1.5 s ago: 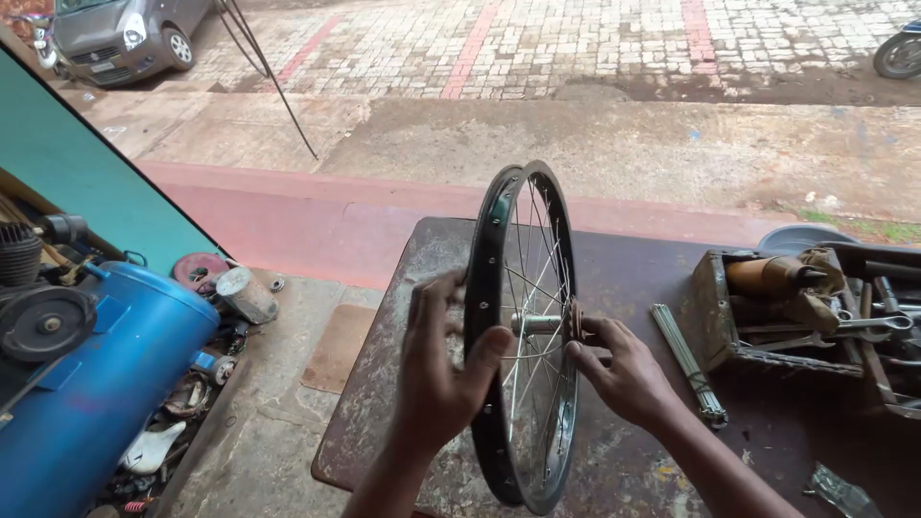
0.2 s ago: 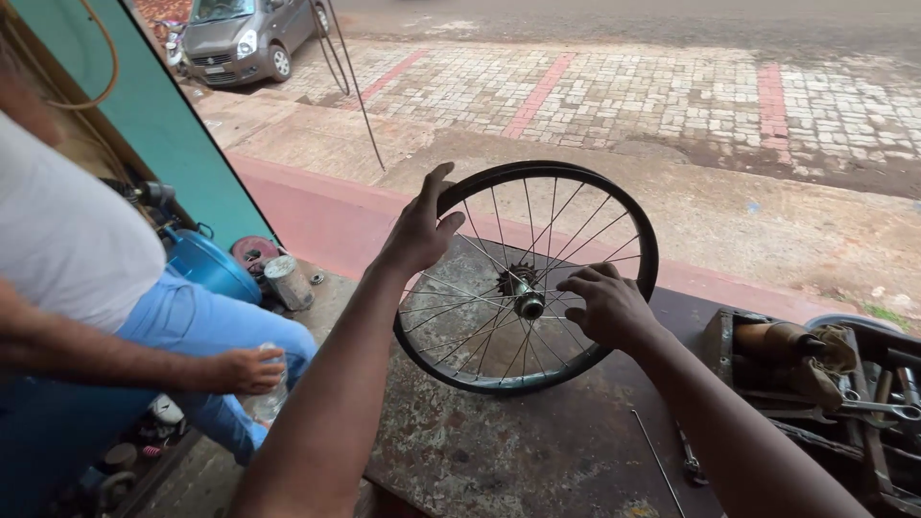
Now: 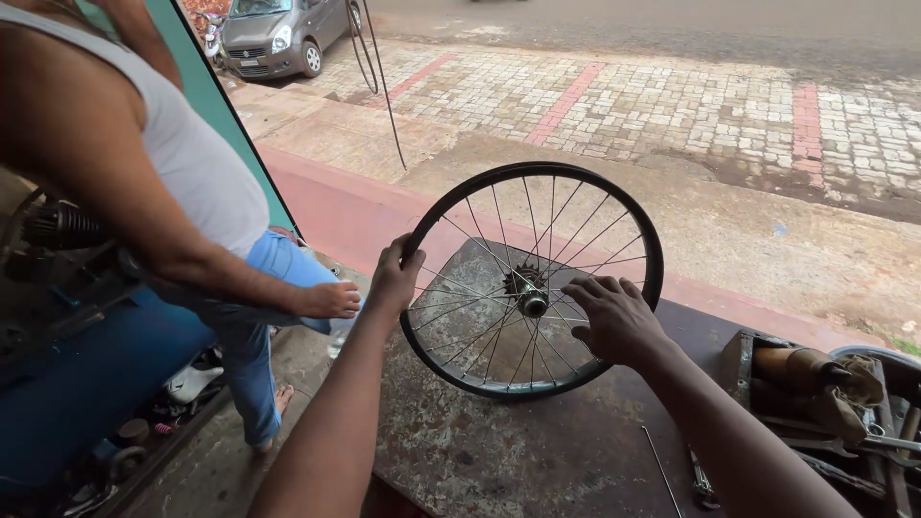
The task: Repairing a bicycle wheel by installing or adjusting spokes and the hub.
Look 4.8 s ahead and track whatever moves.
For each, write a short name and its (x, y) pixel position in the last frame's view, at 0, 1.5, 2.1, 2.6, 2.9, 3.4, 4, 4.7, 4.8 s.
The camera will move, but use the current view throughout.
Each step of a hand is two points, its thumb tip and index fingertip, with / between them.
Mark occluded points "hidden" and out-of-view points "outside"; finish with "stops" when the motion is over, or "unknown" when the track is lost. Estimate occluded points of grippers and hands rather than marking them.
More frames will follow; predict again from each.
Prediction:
black-rimmed bicycle wheel: (530, 285) (498, 344) (505, 393) (489, 339) (493, 358) (495, 355) (542, 358) (519, 337) (501, 334)
left hand: (422, 249)/(413, 234) (313, 344)/(343, 350) (350, 355)/(371, 353) (273, 319)/(329, 312) (347, 336)/(368, 337) (365, 349)/(361, 308) (504, 319)/(483, 261) (490, 268)/(489, 229) (437, 288)/(443, 247)
right hand: (571, 328)/(564, 282) (651, 331)/(637, 349) (687, 330)/(646, 333) (702, 311)/(659, 305) (673, 349)/(633, 349) (617, 397)/(611, 387) (574, 417)/(583, 413) (547, 410)/(547, 407) (547, 402)/(545, 383)

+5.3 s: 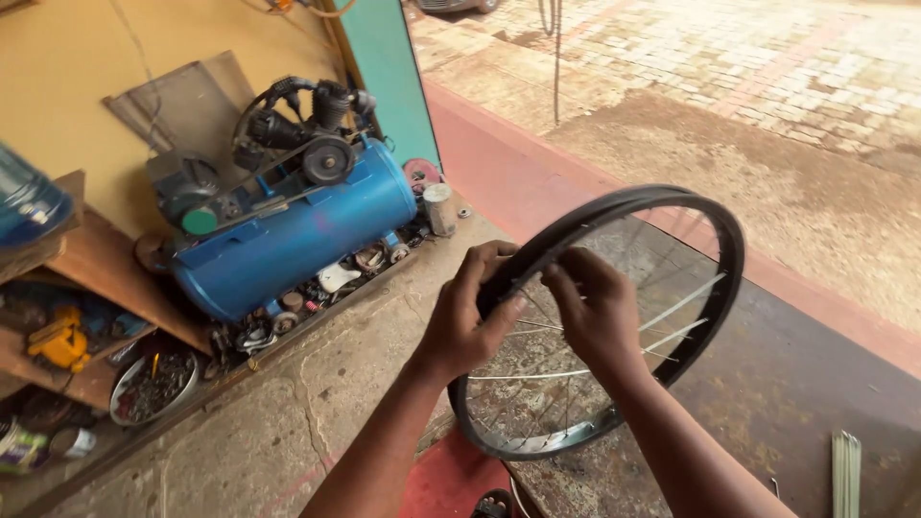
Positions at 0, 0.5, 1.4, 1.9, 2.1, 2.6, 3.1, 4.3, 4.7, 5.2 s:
black-rimmed bicycle wheel: (597, 324) (588, 334) (613, 321) (608, 321) (620, 333) (657, 360) (644, 361) (555, 315) (544, 312) (617, 334)
ring-shaped metal spoke wrench: outside outside outside outside outside outside hidden (689, 422) (671, 377) (726, 395)
bundle of spare spokes: (846, 475) (846, 475) (846, 475) (846, 475) (846, 475) (846, 475) outside outside stops
left hand: (516, 293)/(513, 250) (570, 292)/(587, 277) (574, 259)/(593, 258) (538, 272)/(573, 263) (562, 309)/(582, 284) (606, 346)/(625, 316) (605, 346)/(626, 336) (479, 286)/(513, 274) (452, 275)/(493, 265) (542, 335)/(558, 291)
right hand: (547, 270)/(546, 256) (658, 241)/(690, 203) outside outside outside outside outside (719, 442)/(691, 417) (697, 395)/(675, 369) (758, 398)/(724, 377)

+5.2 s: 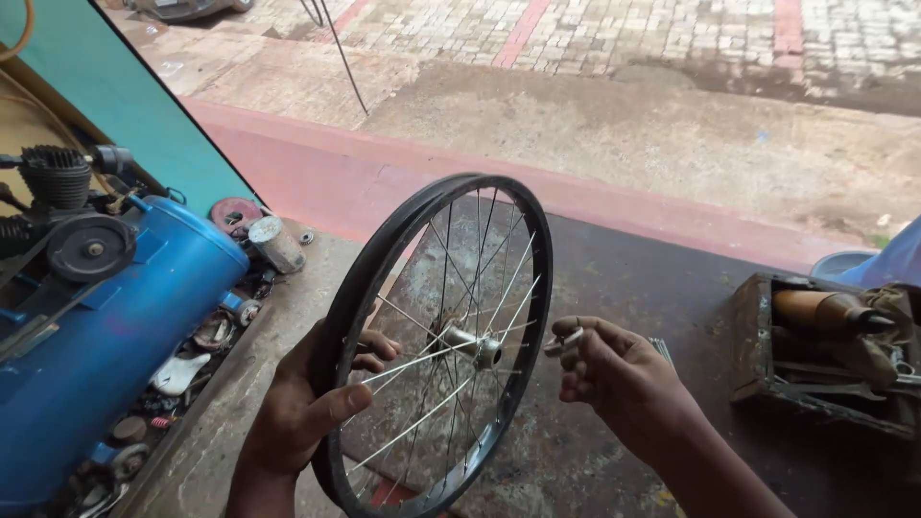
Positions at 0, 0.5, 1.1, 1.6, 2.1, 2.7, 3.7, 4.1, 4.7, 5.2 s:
black-rimmed bicycle wheel: (443, 342) (454, 342) (440, 333) (455, 333) (454, 332) (454, 330) (493, 326) (503, 340) stops
ring-shaped metal spoke wrench: (566, 341) (567, 308) (540, 327) (557, 334) (560, 331) (558, 353) (536, 303) (539, 308) (480, 309) (466, 314)
left hand: (362, 387)/(372, 321) (361, 401)/(366, 328) (356, 352)/(341, 292) (363, 360)/(349, 332) (364, 360)/(353, 333) (366, 364)/(348, 338) (393, 342)/(383, 313) (395, 353)/(382, 321) (407, 366)/(392, 324) (410, 366)/(395, 324)
right hand: (586, 336)/(557, 326) (566, 321)/(540, 334) (552, 331)/(530, 334) (549, 343)/(531, 337) (553, 341)/(538, 335) (546, 344)/(520, 321) (555, 293)/(520, 297) (552, 288)/(518, 303) (497, 304)/(475, 307) (489, 303)/(459, 294)

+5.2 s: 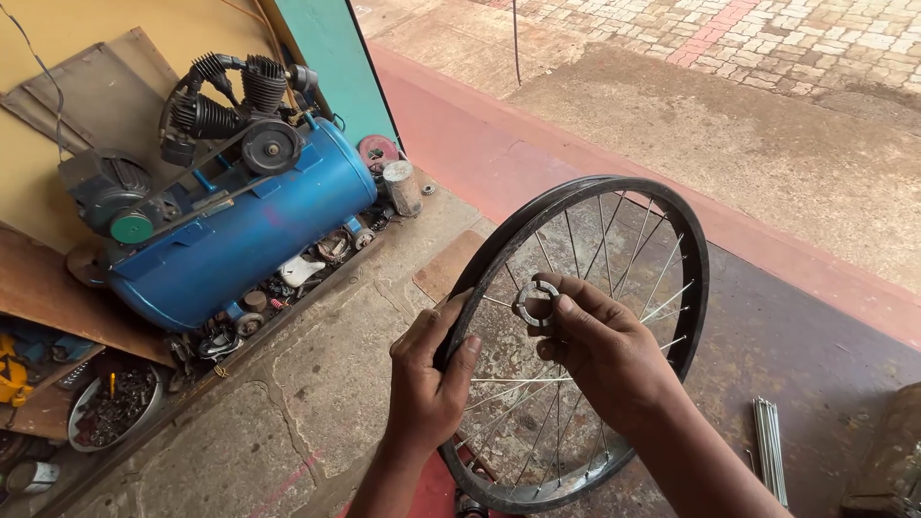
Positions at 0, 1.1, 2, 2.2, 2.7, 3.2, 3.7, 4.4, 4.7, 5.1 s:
black-rimmed bicycle wheel: (573, 345) (572, 345) (582, 343) (583, 348) (581, 365) (581, 376) (563, 357) (552, 377) (571, 371) (572, 377)
ring-shaped metal spoke wrench: (538, 304) (512, 297) (519, 293) (523, 296) (526, 309) (536, 314) (493, 290) (491, 311) (480, 315) (477, 332)
left hand: (473, 334)/(472, 291) (478, 327)/(480, 289) (490, 320)/(495, 281) (491, 326)/(497, 285) (499, 343)/(499, 294) (504, 339)/(511, 289) (471, 307)/(473, 275) (458, 321)/(469, 295) (455, 332)/(461, 308) (454, 346)/(458, 319)
right hand: (568, 302)/(541, 283) (523, 307)/(523, 291) (534, 308)/(528, 293) (533, 310)/(528, 273) (527, 333)/(527, 284) (519, 337)/(539, 289) (498, 308)/(504, 290) (479, 313)/(492, 291) (477, 335)/(489, 293) (478, 340)/(496, 320)

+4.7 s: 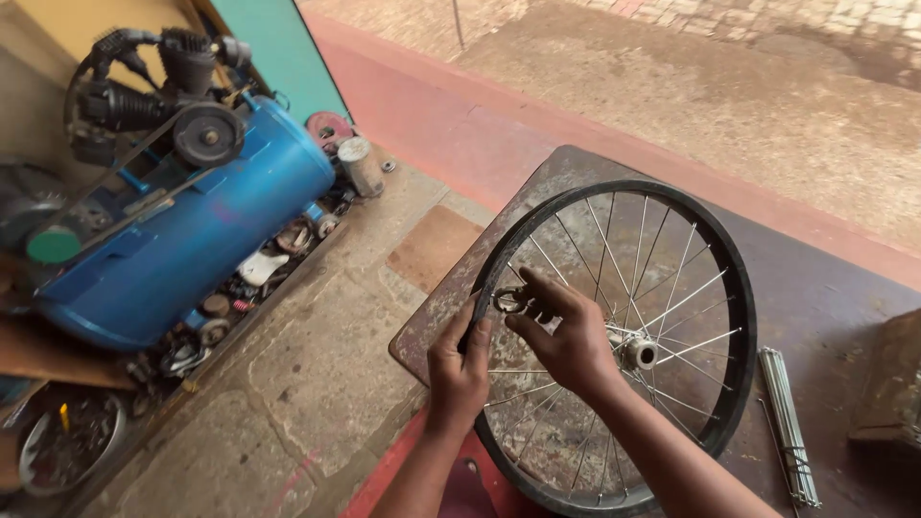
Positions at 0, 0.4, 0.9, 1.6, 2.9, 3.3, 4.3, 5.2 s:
black-rimmed bicycle wheel: (616, 347) (620, 352) (616, 354) (616, 347) (619, 362) (621, 331) (643, 337) (598, 335)
ring-shaped metal spoke wrench: (511, 301) (507, 318) (502, 318) (506, 310) (497, 339) (508, 294) (526, 281) (502, 286)
left hand: (487, 322)/(487, 295) (490, 337)/(487, 307) (483, 345)/(480, 312) (486, 331)/(486, 307) (471, 342)/(480, 339) (483, 302)/(485, 292) (503, 276)/(509, 255) (475, 260)/(493, 256)
right hand: (511, 322)/(517, 276) (510, 327)/(525, 302) (503, 343)/(506, 328) (505, 330)/(504, 318) (507, 347)/(508, 338) (521, 292)/(516, 288) (522, 295)/(532, 260) (502, 305)/(514, 268)

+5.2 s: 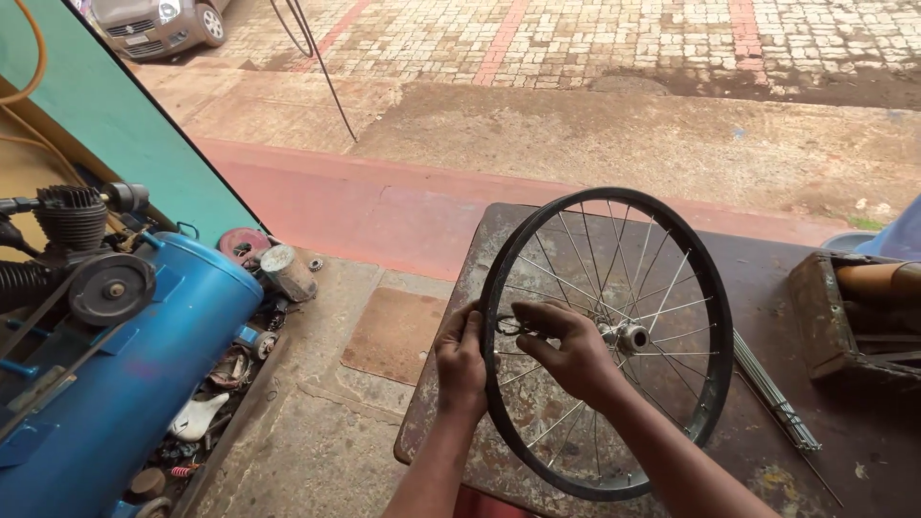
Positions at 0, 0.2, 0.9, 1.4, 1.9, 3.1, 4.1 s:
black-rimmed bicycle wheel: (609, 341) (609, 337) (613, 325) stops
ring-shaped metal spoke wrench: (509, 325) (507, 316) (519, 302) (503, 295) (500, 302) (501, 304) (508, 303)
left hand: (473, 310)/(487, 301) (471, 307)/(486, 299) (533, 362)/(493, 300) (514, 357)/(491, 324) (511, 365)/(483, 328) stops
right hand: (517, 343)/(514, 305) (520, 336)/(512, 319) (521, 323)/(526, 285) (513, 310)/(509, 300) (507, 323)/(510, 297) (507, 324)/(508, 301) (508, 324)/(517, 307)

